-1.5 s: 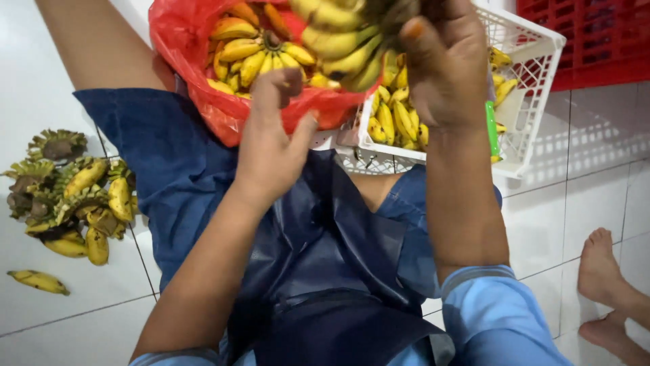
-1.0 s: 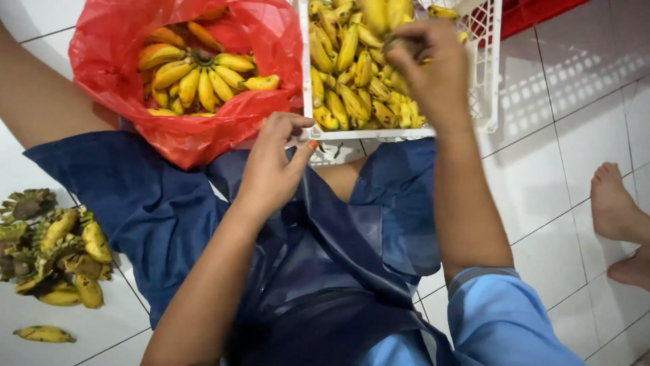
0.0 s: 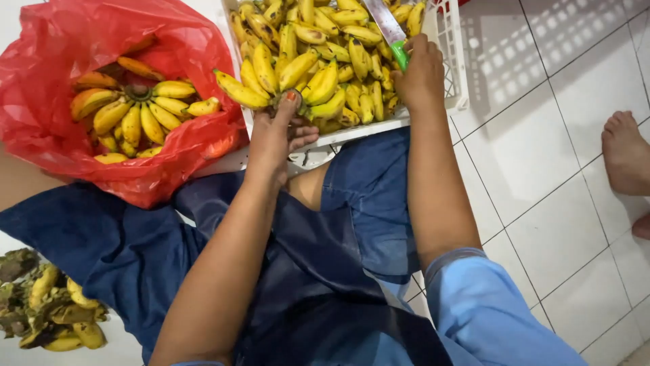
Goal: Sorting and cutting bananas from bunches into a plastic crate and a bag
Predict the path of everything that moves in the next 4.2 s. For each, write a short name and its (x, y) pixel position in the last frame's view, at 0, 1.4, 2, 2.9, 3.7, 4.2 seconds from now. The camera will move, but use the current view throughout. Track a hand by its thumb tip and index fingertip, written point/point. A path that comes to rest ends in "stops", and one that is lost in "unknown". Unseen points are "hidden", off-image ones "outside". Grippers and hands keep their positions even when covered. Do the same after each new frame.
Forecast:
bunch of small yellow bananas: (284, 81) (302, 47) (333, 53) (332, 58) (329, 69) (279, 71)
knife with green handle: (394, 39) (354, 81) (336, 85) (363, 96) (345, 78) (310, 101)
left hand: (291, 98)/(295, 100) (299, 94)/(284, 79) (324, 96)/(310, 80) (319, 102)/(308, 82) (318, 107)/(307, 85) (259, 117)/(252, 90)
right hand: (398, 76)/(408, 49) (358, 108)/(366, 84) (351, 106)/(356, 87) (361, 110)/(374, 94) (348, 113)/(353, 101) (322, 141)/(325, 125)

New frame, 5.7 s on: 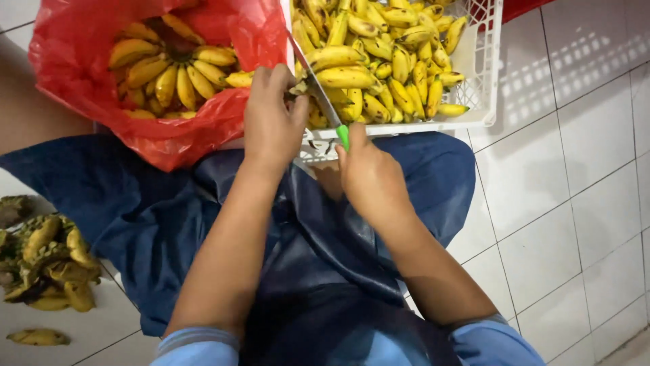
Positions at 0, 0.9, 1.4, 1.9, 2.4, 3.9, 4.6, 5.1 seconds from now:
bunch of small yellow bananas: (330, 73) (326, 64) (327, 65) (327, 74) (335, 72) (323, 57) (321, 56) (309, 59)
knife with green handle: (325, 102) (306, 76) (308, 77) (307, 79) (337, 79) (325, 87) (319, 74) (305, 58)
left hand: (300, 99)/(293, 85) (298, 94)/(290, 80) (298, 93)/(290, 80) (300, 93)/(291, 84) (297, 93)/(287, 88) (293, 73)/(282, 73) (294, 78)/(283, 76) (286, 81)/(274, 73)
right hand: (339, 151)/(356, 139) (327, 129)/(344, 117) (329, 132)/(343, 122) (326, 133)/(340, 121) (340, 126)/(348, 105) (337, 136)/(346, 116) (329, 123)/(344, 116) (315, 104)/(330, 99)

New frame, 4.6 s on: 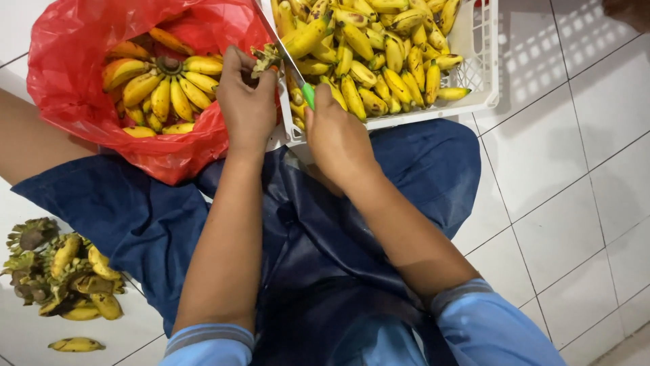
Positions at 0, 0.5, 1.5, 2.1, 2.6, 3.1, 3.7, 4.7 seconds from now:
bunch of small yellow bananas: (290, 47) (281, 52) (239, 80) (9, 292) hidden hidden hidden hidden
knife with green handle: (291, 65) (278, 52) (280, 58) (289, 25) (423, 26) (439, 10) (467, 9) (455, 15)
red plastic bag: (145, 83) (145, 83) (145, 83) (145, 83) (145, 83) (145, 83) (145, 83) (163, 81)
left hand: (268, 72)/(256, 71) (261, 77)/(248, 70) (247, 93)/(231, 86) (21, 288)/(7, 305) (13, 227)/outside outside outside (216, 122)/(214, 122)
right hand: (308, 113)/(323, 104) (293, 96)/(308, 89) (302, 96)/(315, 87) (282, 44)/(290, 31) (416, 61)/(423, 49) (424, 53)/(441, 43) (446, 35)/(457, 27) (437, 34)/(448, 29)

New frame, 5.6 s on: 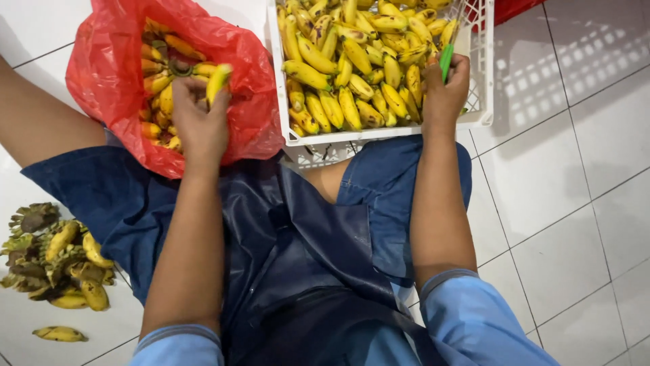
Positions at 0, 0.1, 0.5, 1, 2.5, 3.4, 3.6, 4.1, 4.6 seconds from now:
knife with green handle: (450, 44) (450, 44) (453, 39) (445, 33) (445, 38) (449, 38) (444, 36) (418, 53) (370, 66)
fan-shaped bunch of yellow bananas: (171, 81) (171, 81) (171, 81) (171, 81) (171, 81) (190, 79) (176, 50) (341, 21) (384, 49)
red plastic bag: (173, 86) (173, 86) (161, 88) (172, 106) (174, 89) stops
small yellow banana: (217, 83) (252, 59) hidden hidden hidden hidden hidden hidden hidden
left hand: (226, 92)/(212, 86) (261, 76)/(243, 55) (224, 88)/(224, 90) (247, 164)/(259, 157) (301, 109)/(289, 58) (169, 64)/(157, 54) (147, 61)/(127, 50) (307, 51)/(296, 25) (344, 72)/(338, 51)
right hand: (432, 64)/(439, 58) (432, 63)/(439, 58) (433, 59)/(439, 56) (429, 59)/(433, 52) (427, 59)/(432, 57) (428, 61)/(434, 55) (425, 62)/(431, 53) (405, 94)/(406, 72) (373, 98)/(382, 83)

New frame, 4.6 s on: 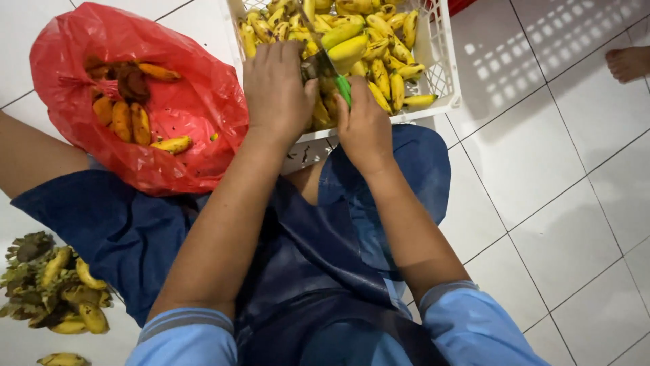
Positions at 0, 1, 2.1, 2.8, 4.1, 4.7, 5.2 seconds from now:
knife with green handle: (331, 67) (365, 72) (362, 78) (359, 73) (310, 76) (286, 75) (303, 58)
fan-shaped bunch of yellow bananas: (335, 49) (329, 58) (319, 70) (318, 69) (301, 59) (306, 65) (294, 64)
left hand: (307, 76)/(297, 56) (311, 89)/(298, 71) (302, 104)/(288, 85) (309, 112)/(288, 93) (288, 101)/(269, 82) (288, 101)/(272, 87) (283, 99)/(272, 90)
right hand: (338, 99)/(345, 83) (354, 112)/(368, 92) (346, 128)/(351, 109) (352, 128)/(350, 109) (323, 128)/(329, 118) (303, 121)/(315, 108) (315, 114)/(320, 104)

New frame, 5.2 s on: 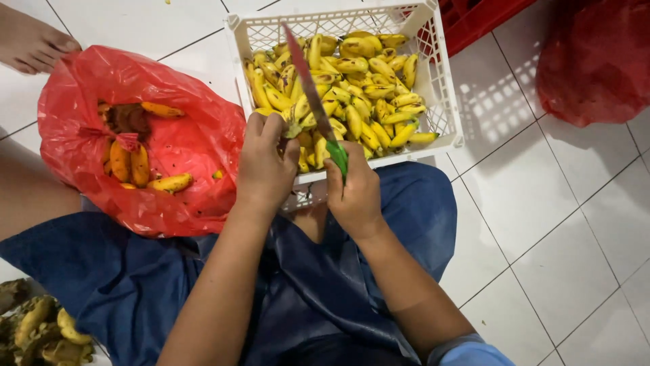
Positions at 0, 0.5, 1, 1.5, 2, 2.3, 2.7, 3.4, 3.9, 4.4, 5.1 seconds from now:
knife with green handle: (316, 107) (310, 104) (270, 112) (265, 114) (267, 114) (288, 103) (279, 121) (269, 141) (269, 131) (316, 137) (259, 76)
fan-shaped bunch of yellow bananas: (307, 112) (291, 110) (274, 101) (285, 107) (285, 112) (283, 116) (254, 109) (260, 123) (249, 139) (69, 223) hidden
left hand: (294, 142)/(284, 134) (270, 137)/(258, 125) (255, 128)/(245, 118) (264, 136)/(254, 126) (267, 137)/(255, 127) (265, 134)/(253, 121) (243, 134)/(231, 117) (253, 146)/(243, 136) (252, 148)/(244, 137) (86, 225)/(55, 230) (37, 315)/outside
right hand: (327, 156)/(330, 147) (320, 158)/(322, 155) (293, 157)/(295, 142) (287, 156)/(294, 140) (295, 156)/(304, 145) (310, 155)/(308, 149) (300, 166)/(301, 159) (294, 180)/(307, 169) (290, 174)/(304, 170) (314, 157)/(319, 146) (258, 137)/(263, 112)

